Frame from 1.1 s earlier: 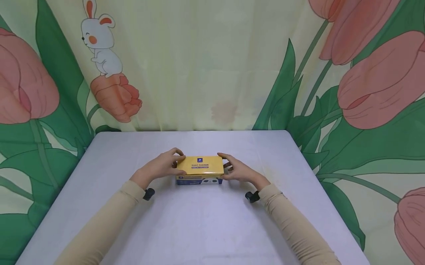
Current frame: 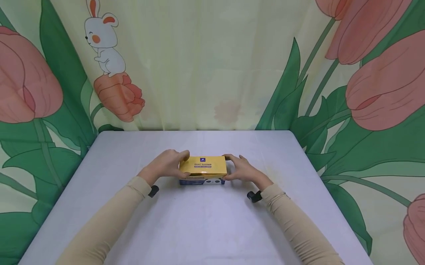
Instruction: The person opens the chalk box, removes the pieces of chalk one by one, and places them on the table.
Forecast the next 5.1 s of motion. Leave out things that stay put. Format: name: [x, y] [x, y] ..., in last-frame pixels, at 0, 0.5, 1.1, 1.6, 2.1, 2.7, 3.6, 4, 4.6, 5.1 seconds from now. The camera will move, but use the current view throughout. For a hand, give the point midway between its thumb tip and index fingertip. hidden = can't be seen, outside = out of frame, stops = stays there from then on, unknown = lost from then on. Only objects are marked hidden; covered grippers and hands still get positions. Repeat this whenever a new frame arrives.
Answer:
left hand: [190, 169] [193, 169] [193, 166] [192, 157] [186, 144] [186, 148] [191, 157] [192, 160] [190, 158] [184, 154]
right hand: [224, 167] [224, 168] [224, 168] [224, 168] [224, 168] [225, 169] [224, 169] [224, 166] [224, 156] [231, 152]

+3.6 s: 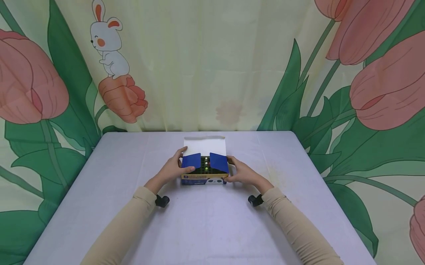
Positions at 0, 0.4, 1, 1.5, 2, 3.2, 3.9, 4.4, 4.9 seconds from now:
left hand: [193, 157] [194, 160] [193, 158] [186, 154] [178, 153] [182, 160] [196, 160] stops
right hand: [226, 168] [226, 166] [226, 156] [232, 152] [237, 154] [233, 165] [225, 168] stops

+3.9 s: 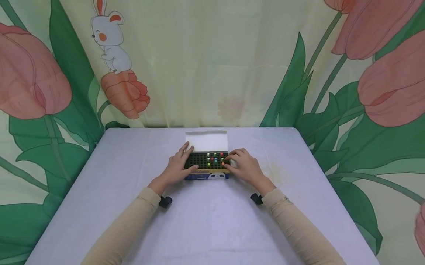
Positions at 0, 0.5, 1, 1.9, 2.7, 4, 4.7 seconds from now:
orange chalk stick: [223, 163] [223, 163] [222, 163] [222, 162] [222, 158] [230, 151] [240, 152]
right hand: [227, 165] [225, 165] [224, 165] [224, 162] [225, 155] [234, 143] [244, 142]

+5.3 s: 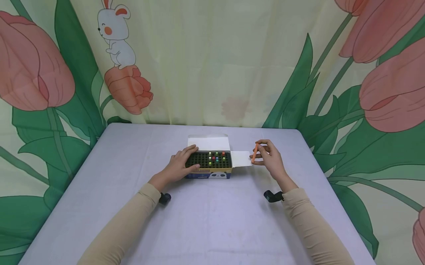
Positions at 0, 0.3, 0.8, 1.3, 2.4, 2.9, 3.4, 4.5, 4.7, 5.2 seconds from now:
orange chalk stick: [254, 154] [259, 155] [268, 161] [275, 168] [277, 171] [277, 172] [278, 172] hidden hidden [278, 171]
right hand: [259, 144] [264, 145] [272, 151] [277, 159] [278, 165] [278, 164] [280, 163] [251, 123] [241, 127] [227, 159]

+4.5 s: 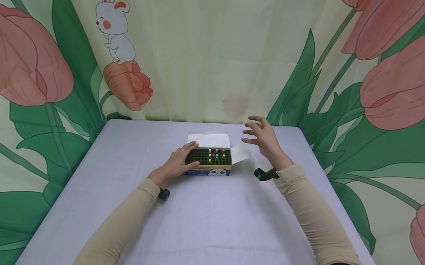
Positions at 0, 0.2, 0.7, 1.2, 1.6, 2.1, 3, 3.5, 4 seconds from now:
lime green chalk stick: [224, 155] [224, 155] [224, 155] [225, 156] [224, 155] [224, 153] [226, 152] [230, 148] [233, 149]
right hand: [251, 120] [242, 124] [227, 156] [225, 158] [225, 156] [224, 152] [231, 143] [235, 139] [237, 139]

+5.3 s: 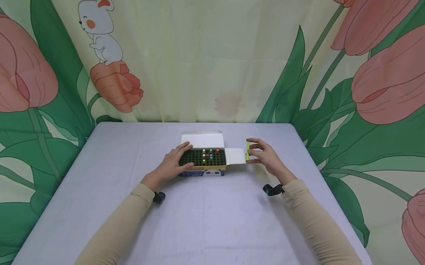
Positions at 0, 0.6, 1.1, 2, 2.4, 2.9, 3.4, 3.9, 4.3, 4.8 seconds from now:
lime green chalk stick: [248, 152] [261, 159] [265, 165] [270, 168] stops
right hand: [249, 145] [262, 153] [266, 162] [273, 165] [273, 165] [269, 158] [227, 137] [221, 154] [219, 153] [220, 149]

